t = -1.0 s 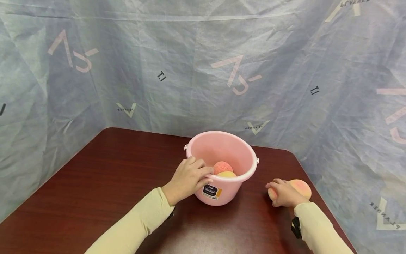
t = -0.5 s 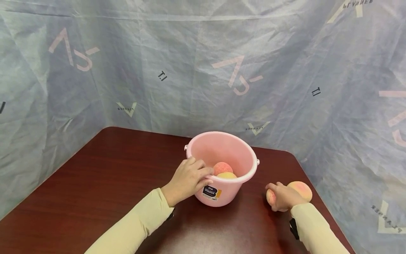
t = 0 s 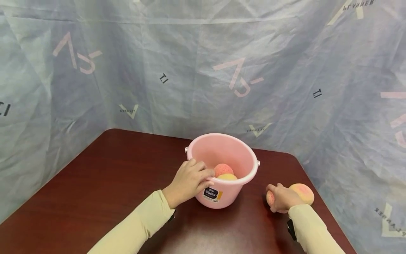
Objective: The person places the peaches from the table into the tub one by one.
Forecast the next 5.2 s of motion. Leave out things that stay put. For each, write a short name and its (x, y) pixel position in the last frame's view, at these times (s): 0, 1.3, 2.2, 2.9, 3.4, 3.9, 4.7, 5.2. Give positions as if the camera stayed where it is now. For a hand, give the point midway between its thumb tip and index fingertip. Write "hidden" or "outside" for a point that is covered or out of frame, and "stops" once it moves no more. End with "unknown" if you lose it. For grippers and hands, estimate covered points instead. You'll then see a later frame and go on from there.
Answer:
small speckled pink and cream peach: (273, 198) (274, 197) (277, 187) (277, 180) (275, 172) (273, 163) (267, 152) (255, 150)
right hand: (271, 201) (273, 199) (274, 188) (274, 182) (271, 174) (269, 164) (263, 154) (252, 151)

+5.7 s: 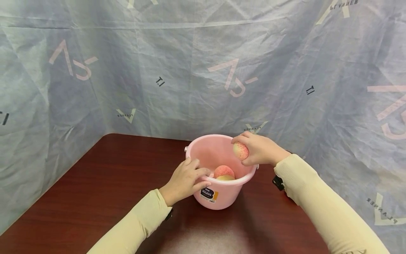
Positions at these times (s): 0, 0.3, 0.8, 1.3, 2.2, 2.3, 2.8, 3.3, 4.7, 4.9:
small speckled pink and cream peach: (241, 150) (237, 152) (232, 152) (222, 155) (220, 156) (220, 156) (219, 156) (217, 157) (206, 168) (206, 168)
right hand: (238, 153) (234, 155) (229, 156) (219, 158) (220, 160) (220, 160) (218, 161) (217, 162) (228, 161) (232, 160)

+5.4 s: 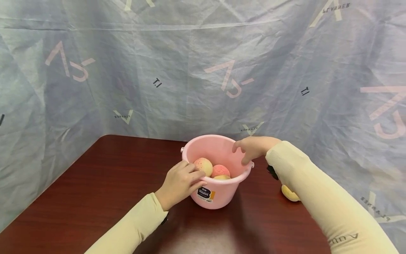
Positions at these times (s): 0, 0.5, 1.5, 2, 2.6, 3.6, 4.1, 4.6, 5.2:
right hand: (239, 159) (254, 164) (262, 172) (270, 177) (278, 180) (289, 184) (286, 183) (285, 183) (293, 187)

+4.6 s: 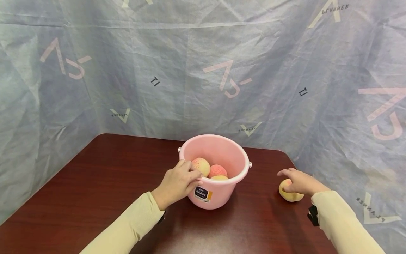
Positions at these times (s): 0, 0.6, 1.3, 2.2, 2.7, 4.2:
right hand: (283, 184) (290, 188) (288, 188) (285, 188) (283, 191) (282, 197)

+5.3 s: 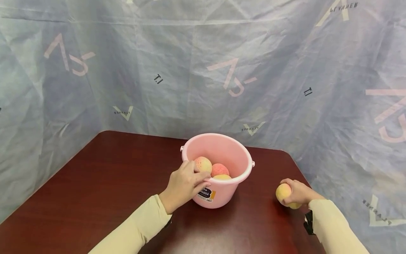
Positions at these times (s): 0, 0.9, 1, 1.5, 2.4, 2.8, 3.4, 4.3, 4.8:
large yellow peach with pink blush: (288, 195) (288, 187) (288, 186) (285, 179) (279, 167) (271, 160) (260, 150) (237, 149) (228, 151)
right hand: (283, 194) (282, 187) (283, 186) (281, 179) (272, 168) (266, 161) (256, 152) (232, 152) (224, 154)

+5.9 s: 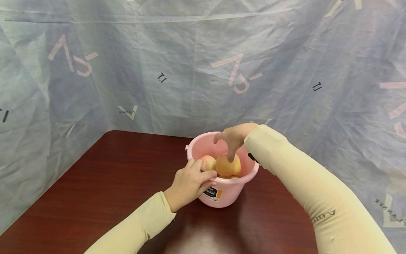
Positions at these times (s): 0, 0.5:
right hand: (222, 153) (229, 145)

